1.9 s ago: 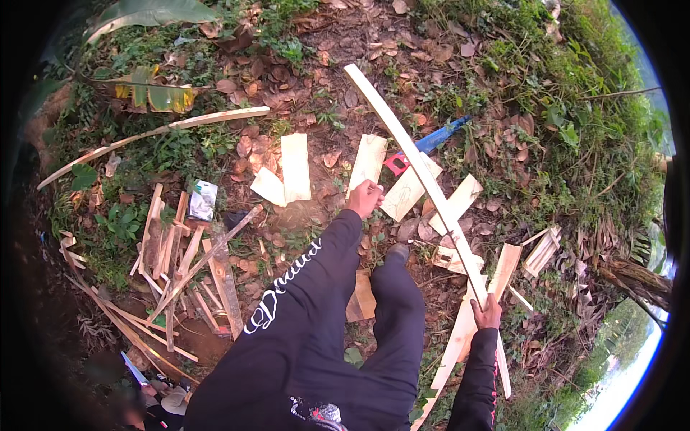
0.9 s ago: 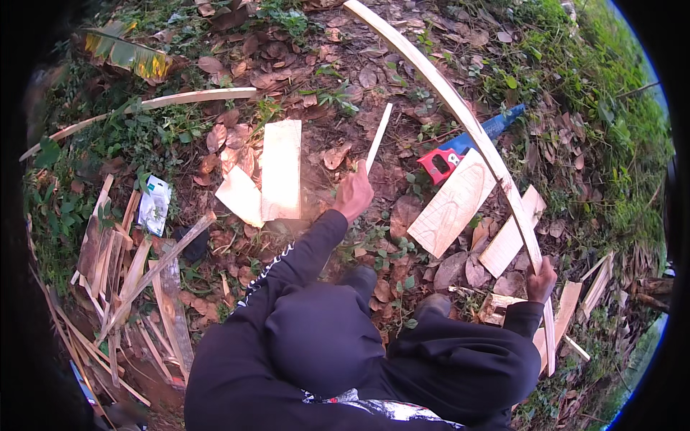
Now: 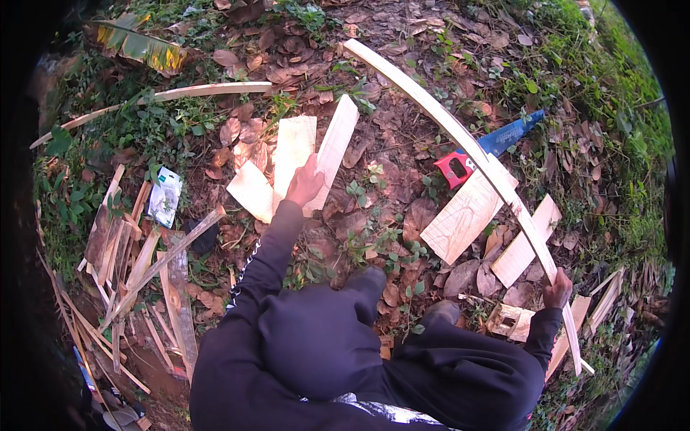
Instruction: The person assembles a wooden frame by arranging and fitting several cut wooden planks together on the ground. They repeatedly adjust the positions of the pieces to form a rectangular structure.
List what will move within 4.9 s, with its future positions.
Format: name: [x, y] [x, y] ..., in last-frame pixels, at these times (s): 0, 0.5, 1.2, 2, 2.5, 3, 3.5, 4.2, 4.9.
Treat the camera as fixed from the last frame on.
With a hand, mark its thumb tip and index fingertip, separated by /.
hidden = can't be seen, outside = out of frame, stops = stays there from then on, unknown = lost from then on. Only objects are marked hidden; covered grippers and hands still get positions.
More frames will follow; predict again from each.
long narrow wooden strip: [492, 175] [462, 211] [458, 216] [444, 221] [444, 221] [449, 224] stops
pale wooden plank: [333, 149] [332, 149] [326, 149] [325, 149] [329, 149] [321, 162] stops
wooden plank with oval grain: [468, 210] [468, 210] [468, 210] [468, 210] [468, 210] [468, 210] [468, 210] [471, 205] [440, 238]
left hand: [321, 170]/[316, 154] [320, 169]/[316, 155] [313, 164]/[306, 154] [316, 163]/[309, 152] [328, 147]/[319, 114] [342, 112]/[344, 87] stops
right hand: [551, 276]/[554, 276] [517, 301]/[523, 303] [515, 314]/[522, 313] [510, 317]/[516, 316] [504, 324]/[511, 321] [506, 327]/[512, 322] [492, 316]/[504, 308] [438, 252]/[441, 262] [409, 277]/[414, 261]

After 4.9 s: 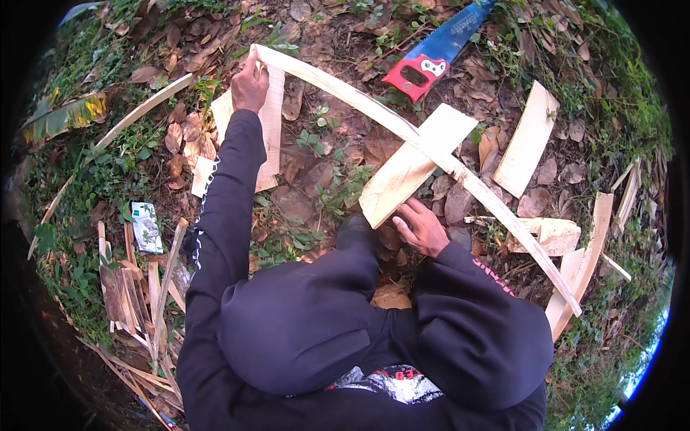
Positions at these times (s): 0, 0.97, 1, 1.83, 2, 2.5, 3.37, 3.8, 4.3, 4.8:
long narrow wooden strip: [427, 148] [429, 151] [421, 152] [425, 145] [430, 144] [429, 142] [426, 144] [424, 140] [427, 139] [431, 125]
wooden plank with oval grain: [415, 165] [427, 182] [425, 185] [427, 162] [427, 160] [427, 156] [425, 151] [425, 151] [427, 158] [455, 140]
left hand: [265, 66]/[252, 44] [261, 64]/[249, 46] [262, 63]/[249, 45] [260, 66]/[248, 51] [263, 64]/[250, 50] [261, 66]/[246, 53] [257, 66]/[246, 57] [253, 65]/[241, 55] [256, 65]/[246, 54] [248, 74]/[235, 61]
right hand: [399, 217]/[400, 197] [420, 197]/[433, 190] [419, 200]/[430, 195] [414, 190]/[426, 177] [417, 189]/[429, 179] [418, 183]/[435, 166] [425, 201]/[443, 188] [410, 194]/[429, 170] [447, 110]/[430, 102] [495, 105]/[486, 98]

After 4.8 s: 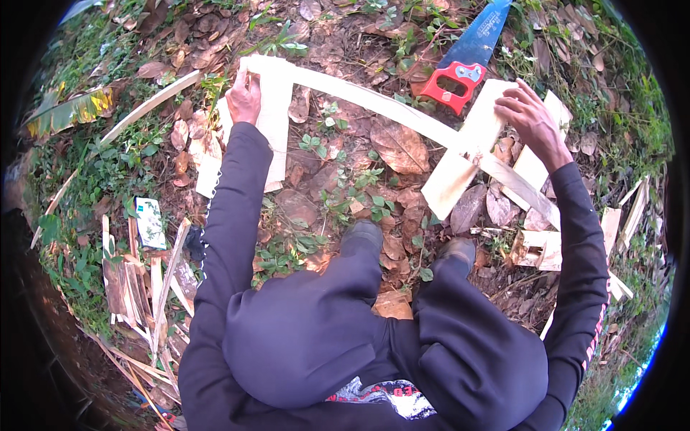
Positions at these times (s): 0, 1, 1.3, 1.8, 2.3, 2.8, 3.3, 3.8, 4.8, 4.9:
long narrow wooden strip: [442, 134] [427, 155] [427, 155] [449, 110] [462, 119] [466, 119] [463, 169] [581, 95] [483, 175] [480, 175]
pale wooden plank: [275, 121] [267, 134] stops
wooden plank with oval grain: [466, 151] [519, 127] [359, 125] [330, 173] [434, 168] [433, 162] [432, 168] stops
left hand: [257, 73]/[244, 60] [367, 113]/[356, 77] [384, 167]/[358, 115] [323, 205]/[316, 162] [430, 196]/[435, 150] [424, 202]/[428, 161] [429, 198]/[428, 163] [431, 197]/[429, 164] [437, 194]/[433, 161] [434, 194]/[426, 160]
right hand: [509, 116]/[500, 109] [549, 219]/[549, 211] [383, 228]/[384, 199] [475, 146]/[481, 123] [477, 151]/[491, 129] [492, 159]/[496, 125] [505, 235]/[517, 201] [574, 162]/[601, 113] [506, 262]/[520, 238] [501, 255]/[519, 227]

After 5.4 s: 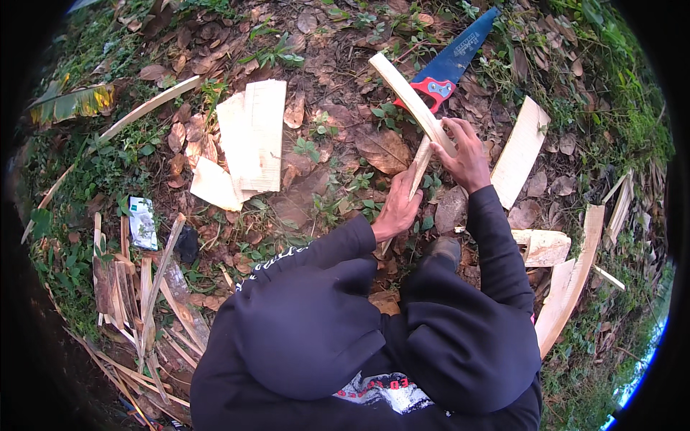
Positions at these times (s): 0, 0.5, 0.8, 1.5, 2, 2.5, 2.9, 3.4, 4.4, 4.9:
long narrow wooden strip: [431, 125] [438, 119] [437, 111] [430, 108] [430, 106] [428, 105] [430, 107] stops
pale wooden plank: [263, 135] [263, 135] [263, 135] [262, 133] [287, 101] [361, 99] stops
wooden plank with oval grain: [417, 175] [417, 174] [409, 189] stops
left hand: [420, 194]/[413, 161] [420, 194]/[414, 164] [371, 150]/[356, 133] [264, 147]/[244, 149] [279, 120]/[270, 103] [352, 129]/[349, 106] [357, 120]/[355, 97] stops
right hand: [433, 145]/[446, 119] [440, 137]/[450, 119] [439, 134]/[452, 120] [432, 131]/[447, 117] stops

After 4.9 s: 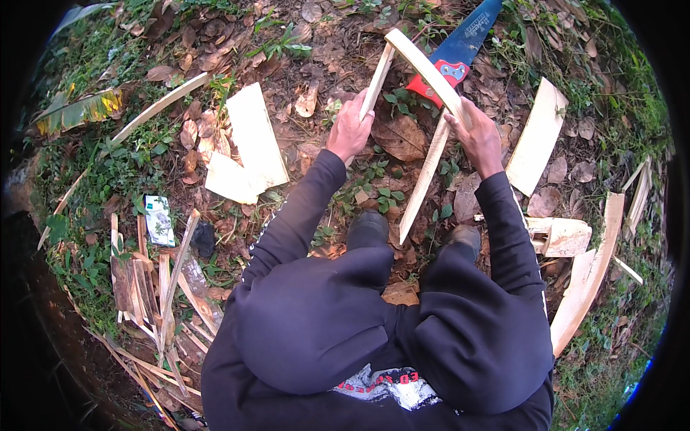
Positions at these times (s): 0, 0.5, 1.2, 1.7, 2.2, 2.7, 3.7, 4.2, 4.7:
pale wooden plank: [373, 91] [373, 92] [374, 92] [372, 92] [374, 88] [376, 87] [371, 95] [371, 114] [371, 114]
left hand: [371, 112]/[366, 89] [370, 111]/[365, 89] [371, 112]/[365, 90] [373, 108]/[363, 92] [385, 102]/[363, 71] [375, 105]/[366, 78] [363, 125]/[357, 98] [341, 104]/[336, 64] [409, 59]/[398, 25]

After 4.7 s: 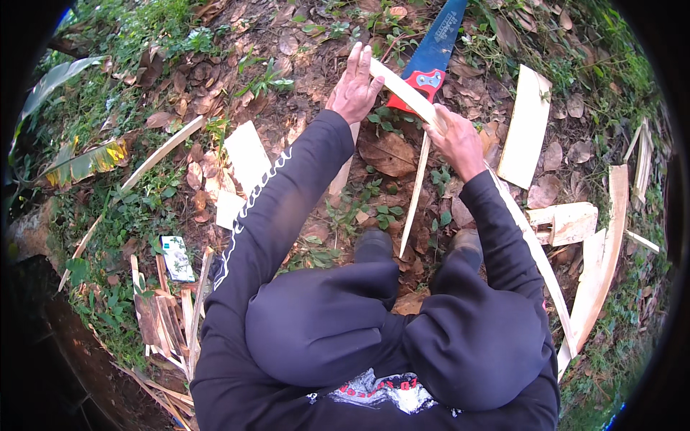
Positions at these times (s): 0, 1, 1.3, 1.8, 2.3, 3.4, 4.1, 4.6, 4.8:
long narrow wooden strip: [425, 110] [473, 163] [481, 175] [480, 175] [481, 177] [412, 95] [408, 96] [442, 134] [468, 164]
narrower pale wooden plank: [526, 126] [526, 126] [526, 126] [525, 130] [525, 143] [564, 113] stops
wide pale wooden plank: [248, 158] [248, 158] [248, 158] [248, 158] [248, 158] [248, 158] [263, 168] [294, 140] [349, 130]
left hand: [384, 78]/[368, 46] [380, 78]/[367, 48] [374, 77]/[360, 48] [372, 76]/[357, 48] [373, 75]/[358, 47] [384, 77]/[364, 47] [269, 185]/[256, 186] [278, 169]/[277, 152] [325, 161]/[324, 134]
right hand: [426, 126]/[437, 110] [542, 281]/[552, 265] [556, 215]/[561, 216] [524, 144]/[529, 142] [523, 166]/[525, 170] [431, 115]/[426, 91] [424, 113]/[417, 91] [435, 107]/[422, 83] [505, 143]/[502, 122]

